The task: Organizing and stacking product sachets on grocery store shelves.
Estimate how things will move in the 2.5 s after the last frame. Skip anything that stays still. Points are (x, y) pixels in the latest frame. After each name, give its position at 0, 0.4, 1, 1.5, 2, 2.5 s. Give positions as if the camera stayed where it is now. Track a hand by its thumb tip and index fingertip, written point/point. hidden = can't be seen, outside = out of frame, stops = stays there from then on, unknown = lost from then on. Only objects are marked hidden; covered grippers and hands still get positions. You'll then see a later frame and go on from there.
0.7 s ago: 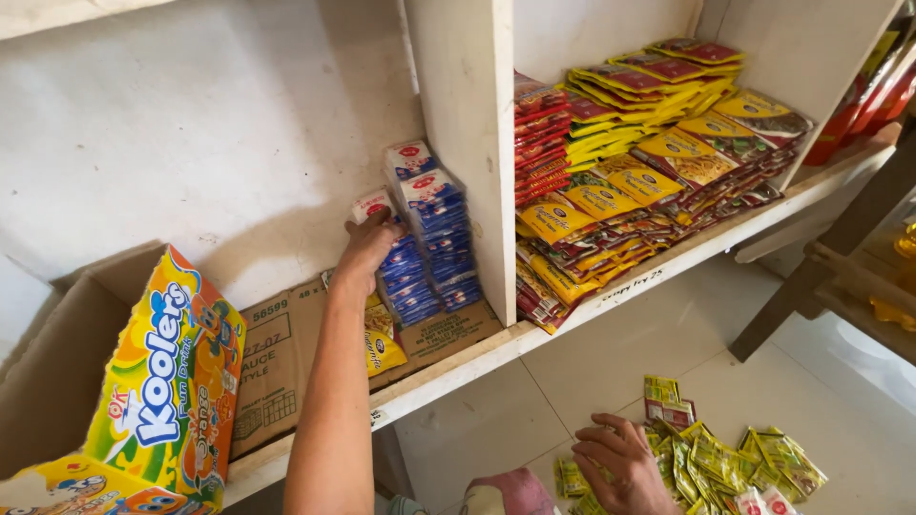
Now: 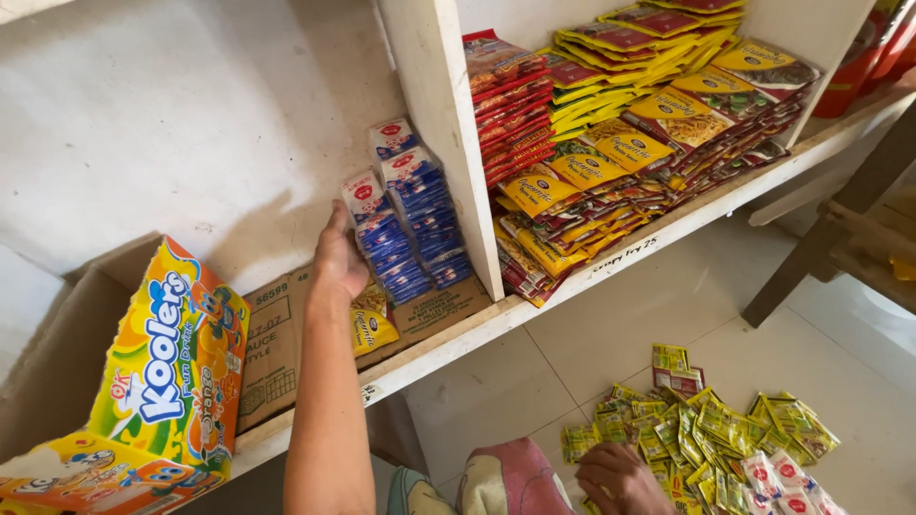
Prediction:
left hand: (335, 199)/(368, 204) (308, 219)/(332, 218) (671, 435)/(637, 372) (589, 408)/(589, 414) (598, 411)/(602, 416) (611, 419)/(617, 425)
right hand: (582, 480)/(581, 469) (592, 497)/(595, 497) outside outside outside/(750, 510) outside

